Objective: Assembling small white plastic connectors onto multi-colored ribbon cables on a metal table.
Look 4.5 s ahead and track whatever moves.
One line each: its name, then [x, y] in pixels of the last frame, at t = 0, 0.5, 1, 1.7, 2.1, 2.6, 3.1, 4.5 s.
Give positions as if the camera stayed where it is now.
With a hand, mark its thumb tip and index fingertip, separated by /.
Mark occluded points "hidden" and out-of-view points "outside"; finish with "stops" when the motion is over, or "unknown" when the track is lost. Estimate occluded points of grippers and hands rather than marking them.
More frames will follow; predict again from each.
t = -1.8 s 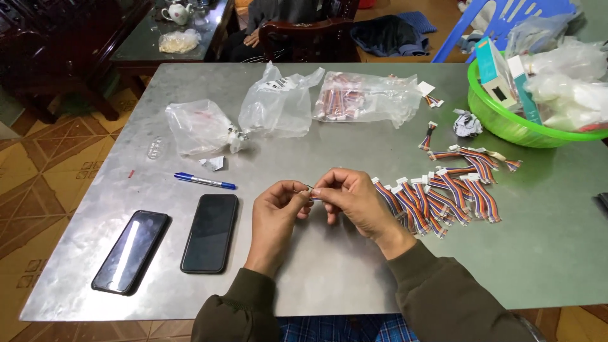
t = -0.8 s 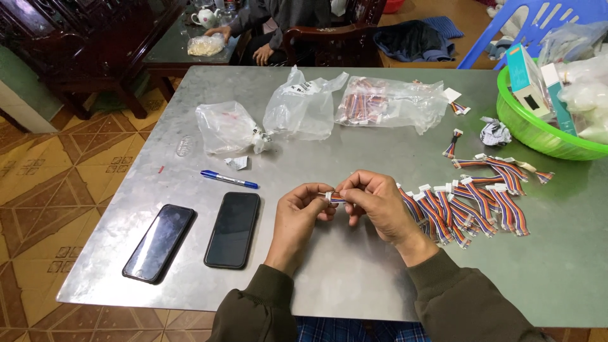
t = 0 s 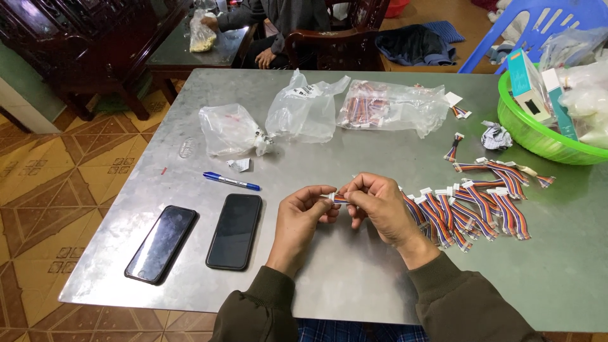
multi-colored ribbon cable: [341, 199] [339, 198] [339, 199] [335, 200] [333, 199] [335, 201] [336, 196] [407, 201]
small white plastic connector: [332, 197] [331, 196] [332, 197] [328, 197] [325, 196] [330, 197] [329, 192] [396, 190]
right hand: [345, 196]/[347, 199] [340, 196]/[340, 198] [339, 197]/[339, 198] [335, 208]/[339, 207] [337, 204]/[334, 203] [335, 206]/[336, 204] [338, 201]/[336, 201] [412, 205]/[412, 207]

